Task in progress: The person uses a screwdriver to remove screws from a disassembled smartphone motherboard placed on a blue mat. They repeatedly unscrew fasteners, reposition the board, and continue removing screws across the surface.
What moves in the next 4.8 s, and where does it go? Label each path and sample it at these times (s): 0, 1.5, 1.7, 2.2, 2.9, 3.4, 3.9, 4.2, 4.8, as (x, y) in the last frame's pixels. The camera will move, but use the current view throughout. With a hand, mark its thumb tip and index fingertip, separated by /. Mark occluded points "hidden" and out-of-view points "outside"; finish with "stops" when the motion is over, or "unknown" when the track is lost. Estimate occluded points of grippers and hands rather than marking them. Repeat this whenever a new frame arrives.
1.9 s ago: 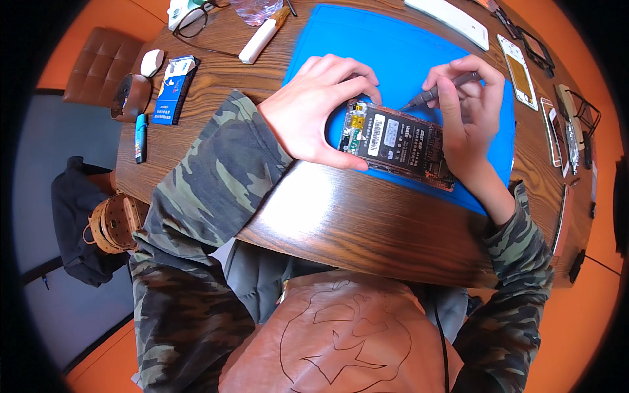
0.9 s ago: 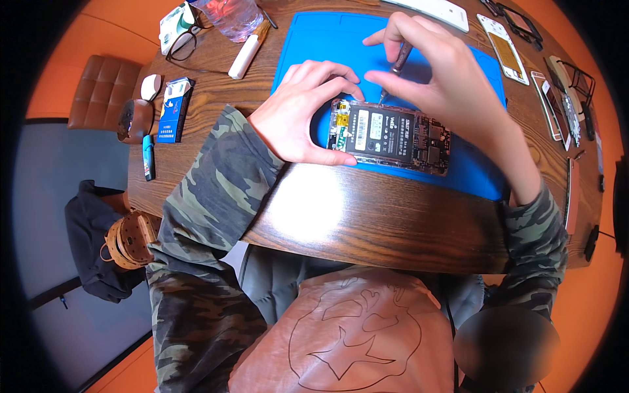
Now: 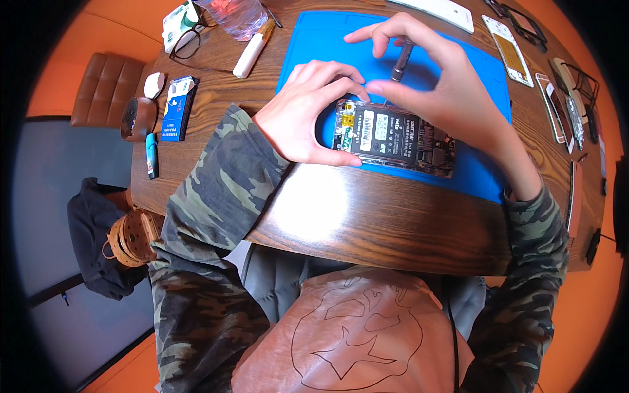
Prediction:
gray precision screwdriver: (401, 65) (398, 68) (395, 68) (394, 72) (432, 45) (457, 77) (450, 79) (455, 83) (396, 61)
left hand: (352, 162)/(363, 100) (364, 118)/(369, 101) (368, 117)/(372, 102) (365, 112)/(364, 100) (368, 107)/(368, 98) (385, 27)/(374, 22) (387, 24)/(384, 23) (365, 20)/(370, 21) (355, 76)/(362, 76)
right hand: (395, 79)/(384, 59) (388, 80)/(382, 57) (385, 83)/(382, 59) (384, 73)/(390, 60) (434, 50)/(431, 34) (462, 73)/(453, 59) (452, 74)/(446, 60) (457, 75)/(451, 60) (392, 51)/(388, 53)

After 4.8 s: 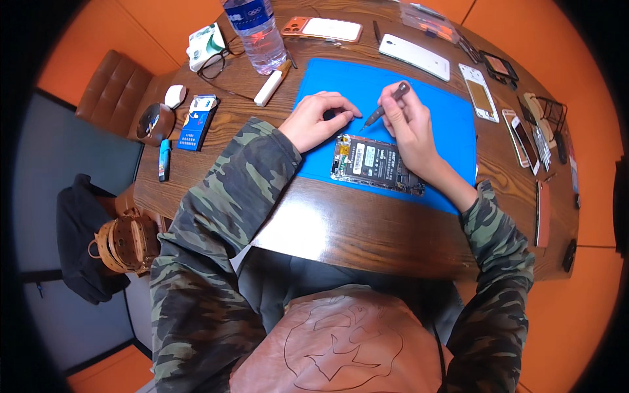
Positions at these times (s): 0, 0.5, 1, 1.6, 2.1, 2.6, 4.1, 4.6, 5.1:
gray precision screwdriver: (385, 106) (381, 115) (384, 116) (375, 112) (374, 107) (368, 108) (368, 107) (368, 111) (368, 113)
right hand: (384, 98)/(380, 99) (377, 109)/(376, 111) (379, 112)/(380, 113) (370, 115)/(373, 112) (375, 109)/(374, 103) (358, 104)/(365, 87) (357, 110)/(355, 94) (361, 111)/(357, 94) (363, 116)/(355, 96)

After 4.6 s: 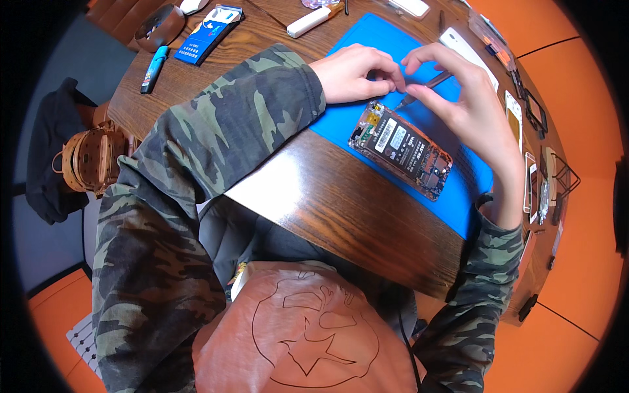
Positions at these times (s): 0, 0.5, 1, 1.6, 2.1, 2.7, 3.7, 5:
gray precision screwdriver: (421, 90) (421, 92) (419, 90) (421, 86) (421, 89) (470, 128) (469, 123) (431, 89)
left hand: (392, 90)/(395, 86) (392, 90)/(394, 85) (393, 89)/(395, 85) (392, 93)/(393, 84) (382, 117)/(387, 106) (398, 72)/(395, 70) (377, 107)/(403, 83) (391, 79)/(409, 66)
right hand: (413, 87)/(416, 68) (414, 93)/(414, 68) (411, 86)/(420, 78) (414, 92)/(415, 68) (409, 96)/(407, 67) (474, 114)/(473, 101) (479, 115)/(470, 108) (436, 73)/(428, 79)

